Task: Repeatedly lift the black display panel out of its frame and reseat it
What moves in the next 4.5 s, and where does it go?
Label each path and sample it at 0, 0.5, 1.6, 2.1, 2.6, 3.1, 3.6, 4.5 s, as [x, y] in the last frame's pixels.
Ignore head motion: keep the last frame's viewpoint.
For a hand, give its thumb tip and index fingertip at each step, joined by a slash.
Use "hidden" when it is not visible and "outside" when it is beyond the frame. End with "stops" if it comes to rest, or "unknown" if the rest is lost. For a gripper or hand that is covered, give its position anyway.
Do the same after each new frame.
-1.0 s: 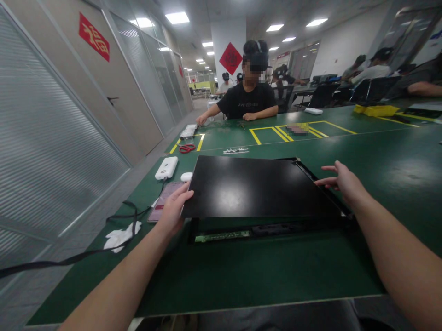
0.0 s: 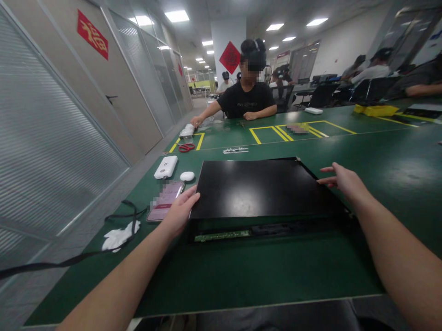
left hand: [206, 194]/[207, 187] [205, 195]/[206, 187] [209, 197]/[206, 188] [208, 197]/[206, 186] [208, 198]/[205, 188] [203, 201]/[202, 192] [205, 207]/[205, 199] [209, 210]/[207, 194]
right hand: [331, 166]/[319, 171] [324, 170]/[318, 176] [318, 179]/[318, 181] stops

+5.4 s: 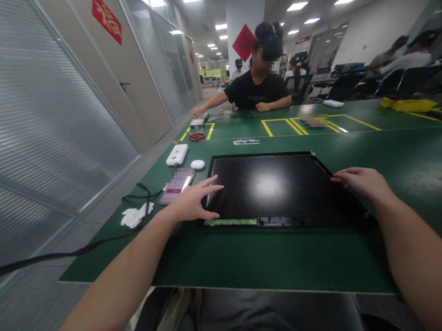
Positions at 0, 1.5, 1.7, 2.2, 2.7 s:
left hand: [217, 216]/[223, 188] [208, 191]/[212, 180] [207, 191]/[212, 179] [209, 184]/[209, 170] [208, 183]/[207, 173]

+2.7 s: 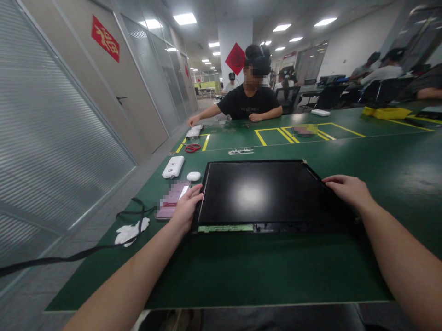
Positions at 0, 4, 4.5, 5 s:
left hand: [204, 195]/[203, 185] [221, 214]/[222, 200] [221, 215]/[223, 202] [222, 216]/[224, 203]

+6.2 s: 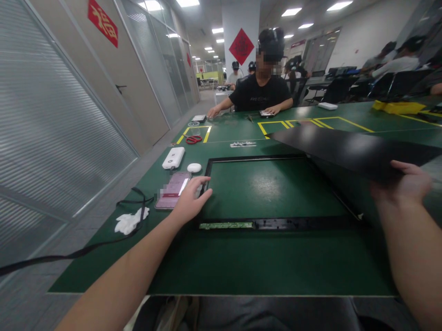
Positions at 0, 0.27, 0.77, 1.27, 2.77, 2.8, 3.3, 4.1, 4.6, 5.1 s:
black display panel: [349, 151] [322, 153] [286, 167] [264, 177] [264, 181] stops
left hand: [211, 190]/[211, 181] [206, 181]/[205, 175] [203, 181]/[207, 174] [201, 182]/[205, 169] [210, 186]/[213, 176] [210, 186]/[213, 176] [211, 186]/[213, 177] [215, 187]/[215, 179] stops
right hand: [386, 165]/[394, 164] [382, 161]/[381, 161] [361, 167]/[366, 165] [334, 176]/[324, 173] [332, 172]/[332, 171] [332, 172]/[331, 171] [332, 174]/[331, 173] [332, 177]/[328, 176] [330, 178]/[327, 179] [330, 179]/[328, 180]

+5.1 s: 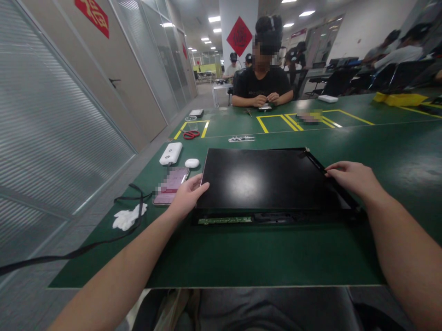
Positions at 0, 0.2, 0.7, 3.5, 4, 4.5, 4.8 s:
left hand: [214, 184]/[213, 175] [212, 183]/[210, 173] [210, 189]/[210, 182] [214, 215]/[220, 185] [214, 215]/[219, 190] [214, 198]/[213, 181] [205, 191]/[208, 179]

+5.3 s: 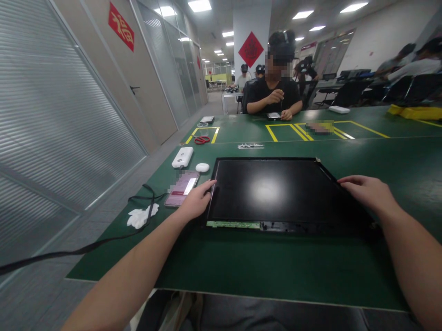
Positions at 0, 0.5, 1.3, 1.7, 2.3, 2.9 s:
black display panel: [276, 188] [273, 185] [268, 184] [269, 182] [271, 181] [272, 179]
left hand: [210, 194]/[218, 181] [212, 187]/[210, 173] [214, 184]/[209, 175] [215, 184]/[217, 174] [217, 185]/[219, 169] [218, 186]/[219, 166]
right hand: [343, 183]/[338, 185] [341, 183]/[337, 185] [337, 184]/[333, 185] [337, 184]/[333, 185] [336, 185]/[331, 182] [333, 180]/[332, 183]

